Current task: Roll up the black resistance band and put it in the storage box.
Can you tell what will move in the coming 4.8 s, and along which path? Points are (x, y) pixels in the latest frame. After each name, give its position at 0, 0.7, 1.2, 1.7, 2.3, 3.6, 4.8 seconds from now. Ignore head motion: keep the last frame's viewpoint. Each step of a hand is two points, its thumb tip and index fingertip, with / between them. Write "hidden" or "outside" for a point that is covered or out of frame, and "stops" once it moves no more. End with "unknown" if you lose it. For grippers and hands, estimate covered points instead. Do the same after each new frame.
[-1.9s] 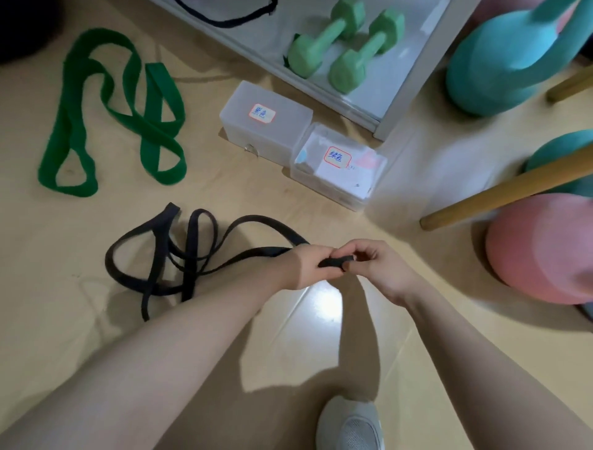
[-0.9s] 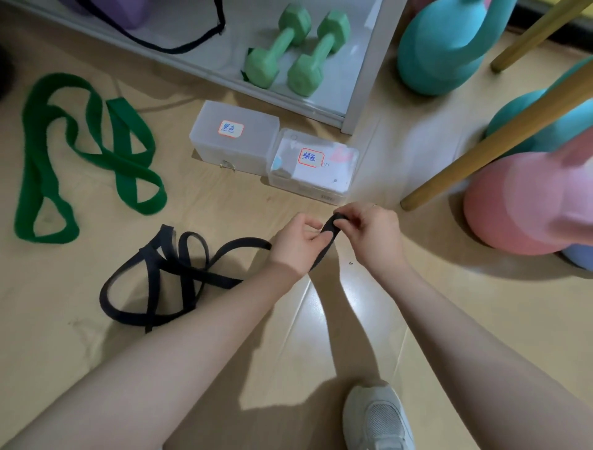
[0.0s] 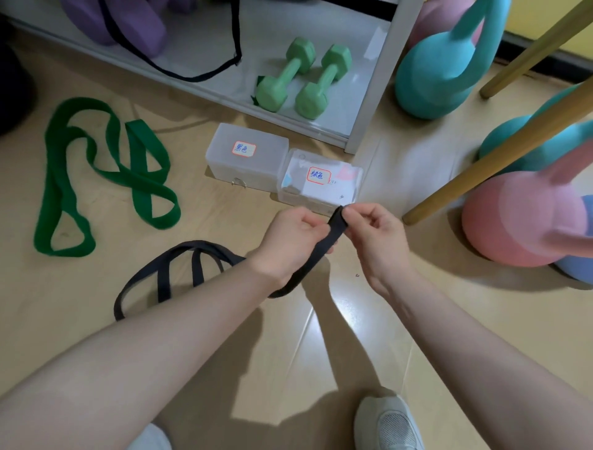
black resistance band: (227, 255) (225, 256) (227, 254) (227, 254) (276, 296) (277, 285) (302, 242)
left hand: (325, 225)/(328, 229) (317, 249)/(325, 253) (306, 248)/(314, 262) (304, 234)/(311, 242) (307, 245)/(313, 251) (311, 260)/(323, 227) (296, 252)/(302, 230)
right hand: (346, 212)/(347, 213) (321, 238)/(323, 238) (323, 257)/(311, 253) (310, 243)/(308, 239) (316, 249)/(313, 250) (310, 242)/(294, 251) (316, 243)/(290, 247)

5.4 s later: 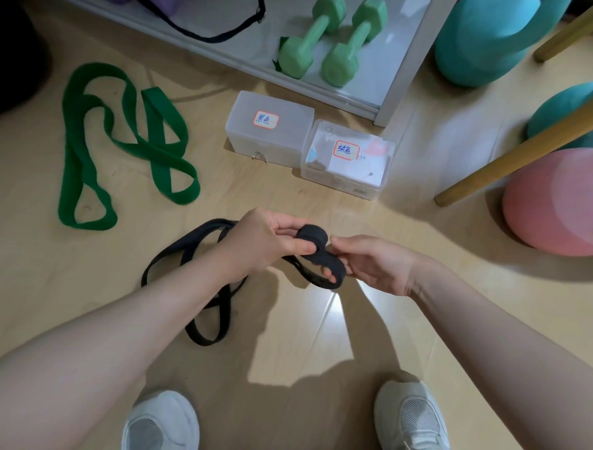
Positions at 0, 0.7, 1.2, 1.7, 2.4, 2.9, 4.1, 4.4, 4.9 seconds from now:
black resistance band: (311, 243) (343, 208) (326, 226) (295, 246) (304, 247) (286, 264) (231, 231) (219, 211) (225, 181)
left hand: (312, 248)/(325, 229) (324, 233)/(325, 212) (325, 231)/(320, 220) (296, 246)/(299, 220) (302, 225)/(307, 233) (296, 255)/(297, 259) (228, 223)/(239, 210) (214, 197)/(225, 189) (219, 162)/(215, 157)
right hand: (321, 236)/(311, 259) (361, 198)/(322, 208) (341, 215)/(304, 223) (319, 226)/(313, 270) (305, 259)/(315, 241) (293, 267)/(289, 242) (244, 217)/(240, 205) (238, 196)/(233, 190) (244, 164)/(240, 155)

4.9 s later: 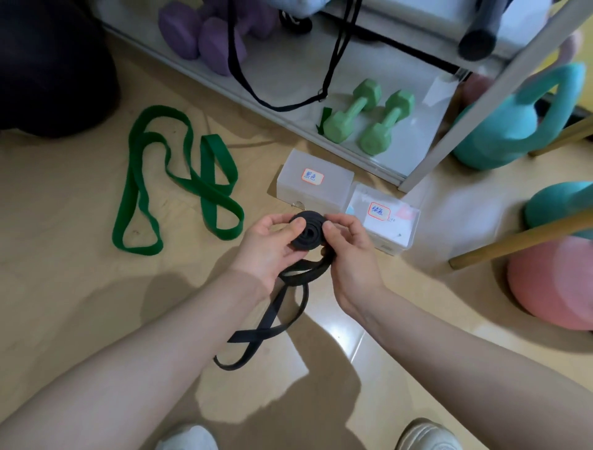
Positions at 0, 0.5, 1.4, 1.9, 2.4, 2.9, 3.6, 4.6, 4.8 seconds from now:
black resistance band: (306, 237) (319, 257) (300, 246) (317, 248) (328, 296) (326, 266) (337, 284) (317, 262) (318, 258)
left hand: (304, 221)/(299, 216) (313, 250)/(309, 243) (289, 235)/(291, 227) (311, 249)/(313, 240) (327, 285)/(329, 278) (317, 248)/(317, 240) (334, 271)/(335, 260) (312, 256)/(312, 249) (315, 253)/(315, 246)
right hand: (323, 225)/(324, 218) (323, 244)/(313, 225) (326, 249)/(330, 247) (328, 245)/(341, 239) (328, 283)/(333, 274) (338, 259)/(346, 249) (340, 275)/(338, 260) (334, 253)/(328, 240) (329, 254)/(332, 227)

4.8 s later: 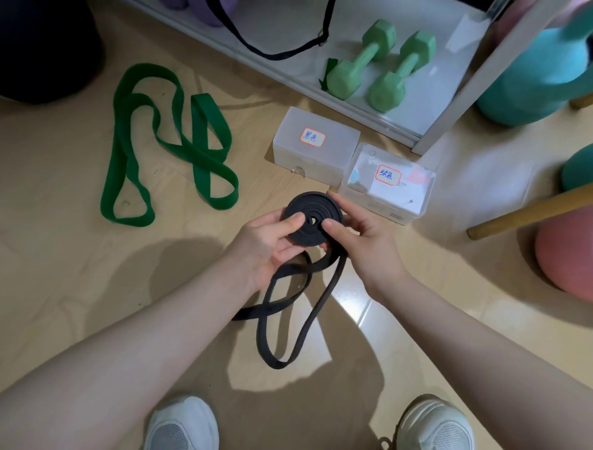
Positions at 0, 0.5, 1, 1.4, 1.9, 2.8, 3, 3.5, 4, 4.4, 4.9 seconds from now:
black resistance band: (311, 225) (324, 252) (327, 264) (327, 270) (315, 224) (319, 268) (315, 245) (346, 180) (259, 251) (254, 245) (269, 235)
left hand: (307, 220)/(309, 213) (315, 229)/(317, 227) (331, 243)/(334, 243) (334, 261)/(340, 238) (313, 204)/(314, 184) (319, 248)/(324, 243) (310, 225)/(314, 214) (328, 157)/(343, 158) (258, 236)/(254, 226) (249, 232)/(242, 212) (258, 214)/(263, 209)
right hand: (324, 220)/(327, 190) (338, 238)/(329, 211) (337, 250)/(331, 220) (336, 253)/(335, 248) (341, 222)/(342, 212) (324, 253)/(327, 222) (333, 257)/(335, 236) (414, 128)/(404, 122) (319, 195)/(303, 177) (269, 224)/(261, 204) (285, 219)/(285, 213)

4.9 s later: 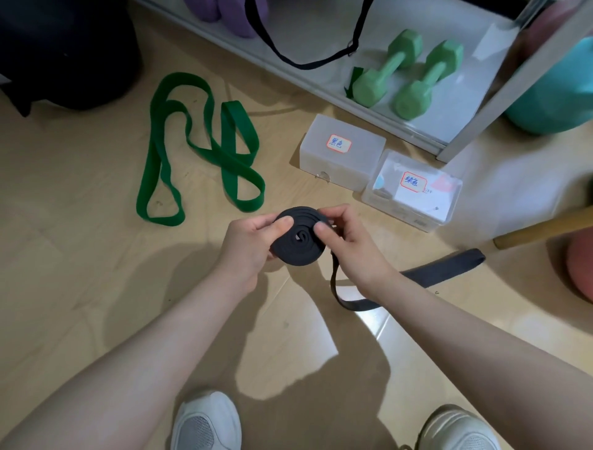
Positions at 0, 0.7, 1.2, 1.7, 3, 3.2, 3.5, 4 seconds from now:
black resistance band: (300, 237) (334, 270) (306, 253) (305, 235) (296, 257) (282, 246) (290, 242) (320, 272)
left hand: (290, 217)/(295, 212) (327, 253)/(328, 251) (298, 238)/(302, 227) (293, 226)/(301, 220) (290, 239)/(298, 238) (273, 230)/(279, 227) (278, 230)/(285, 224) (313, 260)/(332, 237)
right hand: (316, 222)/(317, 216) (331, 254)/(328, 233) (332, 241)/(339, 229) (322, 231)/(319, 207) (350, 240)/(331, 235) (304, 233)/(296, 231) (298, 238)/(290, 217) (326, 258)/(318, 232)

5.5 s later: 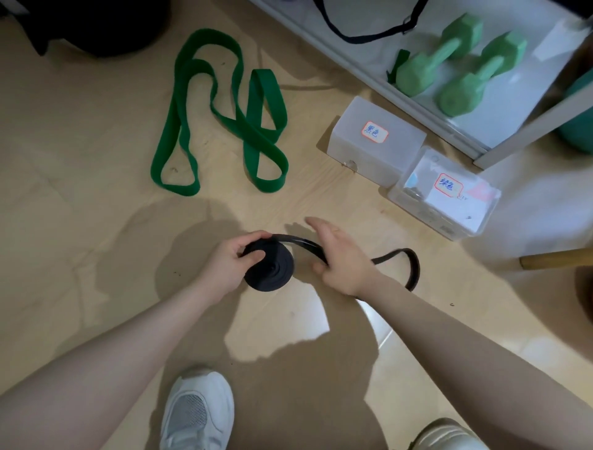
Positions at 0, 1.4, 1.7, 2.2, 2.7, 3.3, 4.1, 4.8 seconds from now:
black resistance band: (271, 264) (337, 283) (339, 279) (313, 249) (318, 251) (329, 283) (326, 270) (337, 283)
left hand: (261, 254)/(273, 235) (333, 255)/(338, 247) (333, 257)/(345, 245) (301, 229)/(308, 213) (300, 239)/(297, 226) (327, 261)/(331, 246) (324, 247)/(330, 229) (337, 266)/(346, 243)
right hand: (313, 263)/(309, 221) (342, 253)/(345, 240) (343, 252)/(353, 246) (352, 246)/(355, 243) (335, 241)/(345, 233) (338, 263)/(339, 249) (346, 247)/(353, 241) (347, 255)/(338, 246)

